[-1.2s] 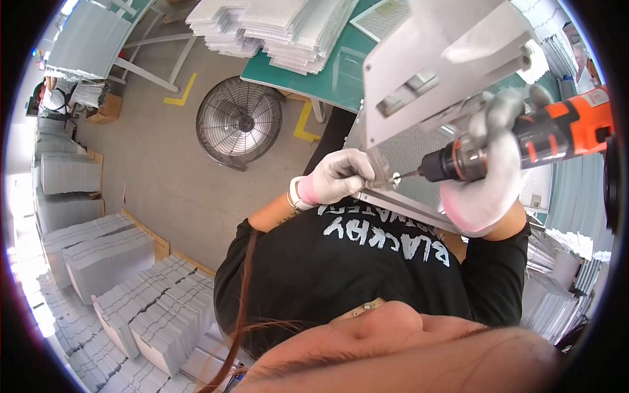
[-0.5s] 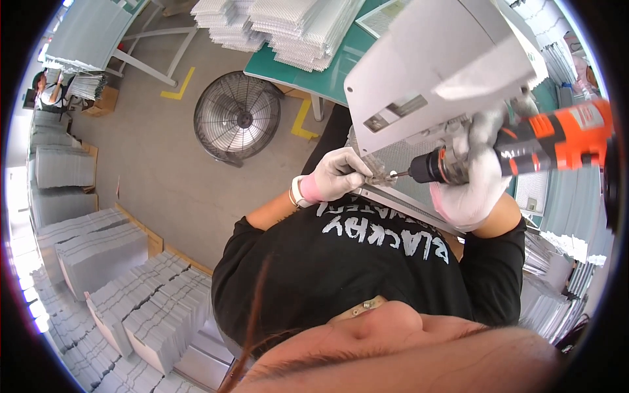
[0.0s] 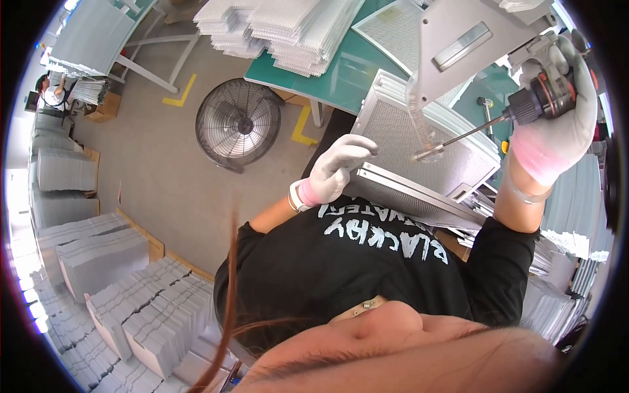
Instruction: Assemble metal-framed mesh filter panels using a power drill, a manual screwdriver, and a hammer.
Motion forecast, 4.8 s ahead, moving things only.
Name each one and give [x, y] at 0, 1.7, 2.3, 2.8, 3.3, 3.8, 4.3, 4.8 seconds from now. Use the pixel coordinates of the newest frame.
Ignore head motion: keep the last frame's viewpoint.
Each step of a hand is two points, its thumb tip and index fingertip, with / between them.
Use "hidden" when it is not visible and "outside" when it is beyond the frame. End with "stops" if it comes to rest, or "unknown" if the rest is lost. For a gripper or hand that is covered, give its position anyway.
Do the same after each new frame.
orange and black power drill with screw feeder: [545, 90] hidden [584, 116] [553, 116] [568, 152] [554, 123] [568, 152] [562, 151]
metal-framed mesh filter panel: [413, 204] [427, 206] [432, 203] [419, 196] [418, 198] stops
metal-framed mesh filter panel: [418, 192] [425, 159] stops
left hand: [357, 175]/[369, 159] [365, 194]/[359, 172] [357, 186]/[365, 181] [368, 169]/[382, 163] [364, 178]/[382, 173] [366, 183]/[380, 184] [346, 173]/[359, 174] [355, 184]/[370, 178]

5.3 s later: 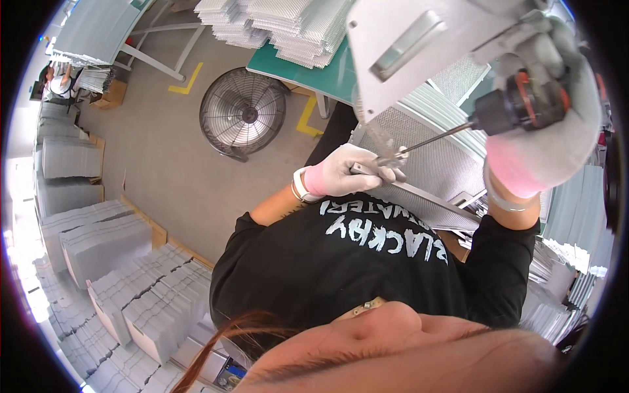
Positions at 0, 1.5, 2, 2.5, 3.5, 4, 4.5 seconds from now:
orange and black power drill with screw feeder: [526, 98] [480, 85] hidden hidden hidden hidden hidden
metal-framed mesh filter panel: [454, 74] [454, 74] [454, 74] [454, 74] hidden [421, 106] [398, 129]
metal-framed mesh filter panel: [423, 204] [414, 201] [428, 180] [427, 168] [413, 146] hidden hidden
stack of metal-framed mesh filter panels: [437, 120] [437, 120] [437, 120] [455, 137] [418, 103] [393, 135] [414, 126]
left hand: [375, 183]/[389, 179] [377, 182]/[390, 181] [384, 138]/[388, 111] [431, 152]/[452, 111] [338, 142]/[327, 76] [350, 113]/[351, 94] [349, 136]/[353, 106]
right hand: [562, 81]/[542, 29] [428, 90]/[441, 34] unknown

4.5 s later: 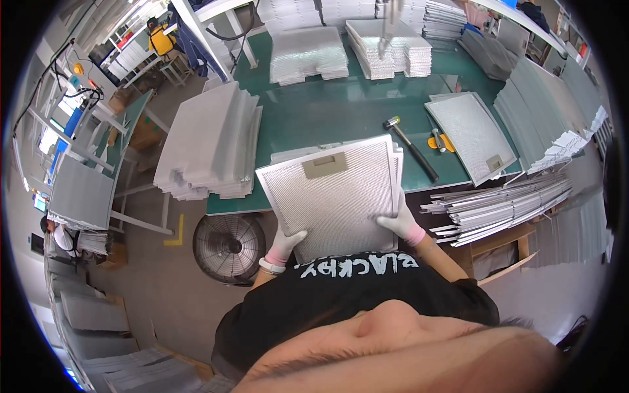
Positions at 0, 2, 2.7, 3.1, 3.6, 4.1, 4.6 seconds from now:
orange and black power drill with screw feeder: [391, 15] [398, 86] [394, 100] [385, 111] [377, 115] [394, 60] [387, 66]
metal-framed mesh filter panel: [332, 201] [349, 218] [350, 221] [349, 219] [347, 220] [349, 240] [356, 260]
metal-framed mesh filter panel: hidden [337, 189] [337, 189] [337, 189] [337, 189] [337, 189] [353, 214]
stack of metal-framed mesh filter panels: [339, 192] [330, 163] stops
left hand: [296, 229]/[291, 205] [350, 205]/[344, 191] [357, 215]/[344, 205] [362, 210]/[350, 205] [359, 210]/[349, 204] [310, 253]/[339, 220] [342, 206]/[342, 187]
right hand: [380, 219]/[396, 182] [372, 55]/[375, 25] [358, 93]/[365, 64] [347, 132]/[350, 79] [344, 135]/[343, 89] [379, 23]/outside [380, 45]/[378, 20]

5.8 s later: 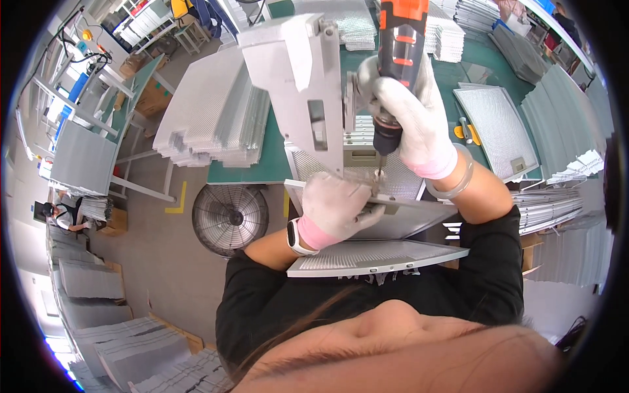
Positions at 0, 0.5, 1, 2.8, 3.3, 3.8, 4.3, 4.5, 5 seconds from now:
orange and black power drill with screw feeder: [395, 79] [398, 90] [420, 102] hidden outside stops
gray-handled screwdriver: [465, 130] [465, 130] [465, 130] [465, 130] [469, 127] [415, 119] [368, 129] [365, 131] [352, 139]
metal-framed mesh filter panel: [375, 214] [378, 217] [391, 225] [372, 189] [374, 192] [370, 210] [369, 215] stops
left hand: [379, 206]/[360, 201] [379, 210]/[376, 198] [381, 221]/[383, 204] [355, 168]/[354, 154] [371, 178]/[368, 169] [369, 208]/[357, 200] [371, 217]/[365, 195] [371, 216]/[366, 195] [372, 218]/[366, 203]
right hand: [380, 80]/[375, 50] [382, 91]/[376, 44] [406, 129]/[387, 75] outside [468, 134]/[472, 120] [453, 86]/[421, 85] [357, 86]/[349, 95] [357, 81]/[346, 96] [339, 87]/[318, 111]

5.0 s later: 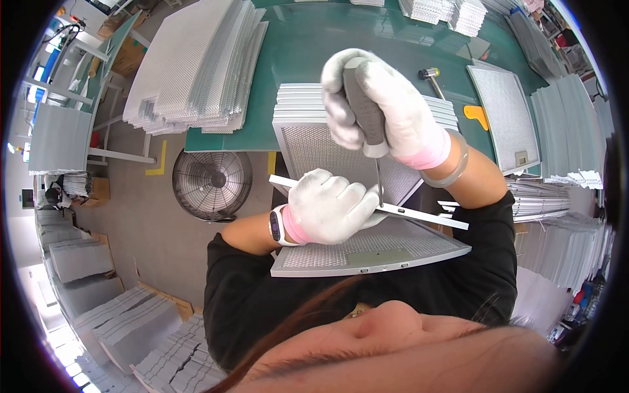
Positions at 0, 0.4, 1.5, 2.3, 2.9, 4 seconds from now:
gray-handled screwdriver: [370, 126] [358, 133] [376, 147] [360, 135] [354, 146] [395, 186]
right hand: [361, 56]/[325, 82] [361, 54]/[313, 94] [368, 58]/[339, 97] [366, 56]/[312, 72] [349, 74]/[304, 88] [387, 209]/[383, 181]

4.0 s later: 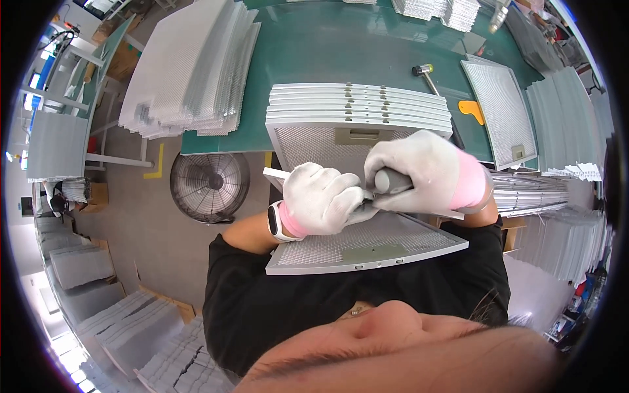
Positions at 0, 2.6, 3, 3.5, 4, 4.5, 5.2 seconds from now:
orange and black power drill with screw feeder: [500, 12] hidden [489, 74] [491, 92] [498, 114] [480, 85] [470, 35]
metal-framed mesh filter panel: [364, 198] [388, 195] [382, 196] [385, 197] [383, 198] [383, 200] [389, 260]
metal-framed mesh filter panel: [349, 150] [349, 150] [349, 150] [349, 150] hidden hidden [359, 166]
left hand: [364, 202]/[355, 194] [376, 181]/[361, 176] [370, 188]/[360, 183] [373, 186]/[367, 181] [374, 198]/[370, 180] [370, 194]/[370, 175] [356, 146]/[365, 117]

